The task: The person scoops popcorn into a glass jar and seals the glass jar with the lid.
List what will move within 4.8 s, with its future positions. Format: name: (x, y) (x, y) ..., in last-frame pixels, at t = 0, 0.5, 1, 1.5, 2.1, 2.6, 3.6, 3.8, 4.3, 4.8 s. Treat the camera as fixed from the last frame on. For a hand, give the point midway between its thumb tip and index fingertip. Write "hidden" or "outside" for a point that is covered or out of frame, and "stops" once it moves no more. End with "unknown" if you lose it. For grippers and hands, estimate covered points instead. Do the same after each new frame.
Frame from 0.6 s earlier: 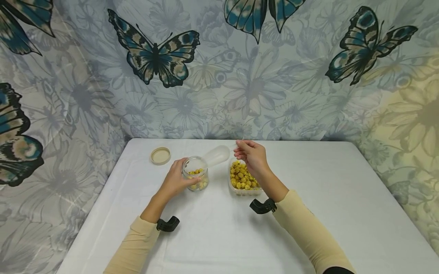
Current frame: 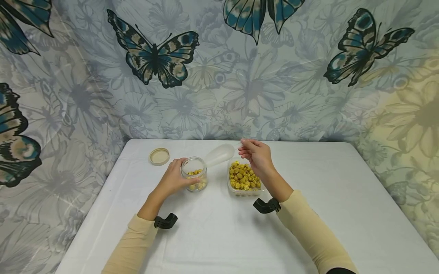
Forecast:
translucent plastic scoop: (222, 154) (228, 152) (237, 151) (247, 154) (252, 157) (256, 160) (262, 166) (263, 168) (261, 172) (256, 175)
left hand: (199, 169) (199, 169) (202, 164) (212, 163) (228, 169) (234, 174) (239, 179) stops
right hand: (248, 140) (255, 139) (266, 138) (274, 141) (279, 142) (283, 144) (284, 150) (280, 152) (275, 157) (278, 161)

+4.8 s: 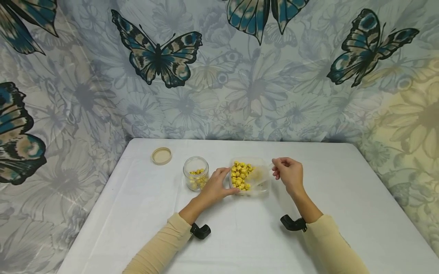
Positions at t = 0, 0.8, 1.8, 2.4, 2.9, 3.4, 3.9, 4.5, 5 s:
translucent plastic scoop: (259, 175) (254, 177) (252, 176) (254, 175) (256, 172) (256, 171) (257, 171) (256, 168) (253, 165)
right hand: (280, 161) (274, 164) (272, 164) (277, 166) (280, 166) (282, 164) (283, 163) (281, 160) (280, 156)

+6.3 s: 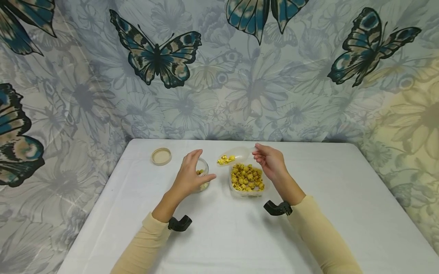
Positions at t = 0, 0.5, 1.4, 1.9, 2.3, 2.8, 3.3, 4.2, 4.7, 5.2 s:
translucent plastic scoop: (235, 155) (226, 156) (219, 155) (212, 153) (212, 154) (214, 155) (215, 154) (228, 150) (236, 148) (247, 149)
left hand: (214, 163) (204, 163) (202, 171) (202, 171) (201, 171) (200, 170) (201, 170) (204, 164) (214, 160) (227, 160)
right hand: (262, 145) (252, 145) (244, 142) (230, 137) (233, 137) (237, 139) (241, 139) (254, 135) (264, 133) (273, 133)

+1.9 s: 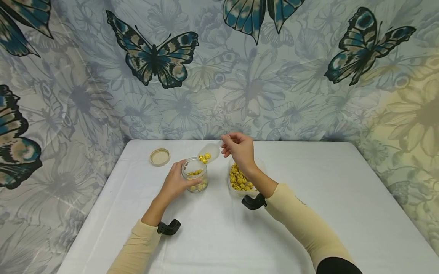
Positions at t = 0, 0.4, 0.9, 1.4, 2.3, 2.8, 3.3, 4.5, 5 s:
translucent plastic scoop: (210, 153) (210, 154) (212, 155) (213, 154) (226, 150) (234, 148) (245, 148) (258, 155) (261, 158)
left hand: (200, 171) (200, 171) (199, 171) (199, 170) (203, 164) (213, 160) (225, 159) (242, 174) (242, 177)
right hand: (228, 137) (231, 136) (235, 139) (239, 139) (252, 134) (262, 132) (271, 133) (283, 140) (278, 141)

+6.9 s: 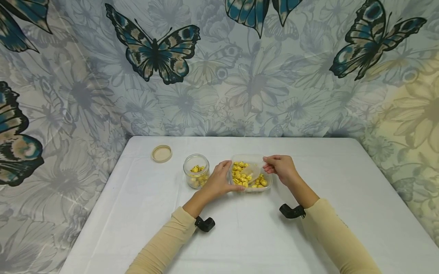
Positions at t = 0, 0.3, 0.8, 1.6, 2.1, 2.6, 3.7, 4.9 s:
translucent plastic scoop: (251, 172) (253, 170) (255, 166) (258, 165) (260, 164) (260, 163) (258, 159) (252, 152)
right hand: (271, 159) (273, 158) (279, 157) (283, 154) (285, 153) (286, 152) (286, 148) (279, 140)

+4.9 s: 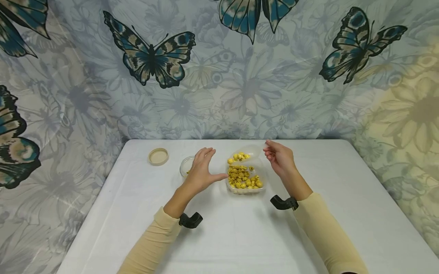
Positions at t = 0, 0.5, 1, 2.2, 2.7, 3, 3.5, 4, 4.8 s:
translucent plastic scoop: (246, 154) (240, 152) (232, 151) (219, 154) (211, 152) (211, 153) (213, 153) (214, 153) (220, 147)
left hand: (227, 162) (216, 160) (204, 162) (197, 169) (197, 170) (197, 169) (197, 169) (197, 169) (196, 164)
right hand: (273, 142) (265, 140) (258, 139) (244, 140) (232, 135) (233, 135) (237, 137) (239, 137) (247, 132)

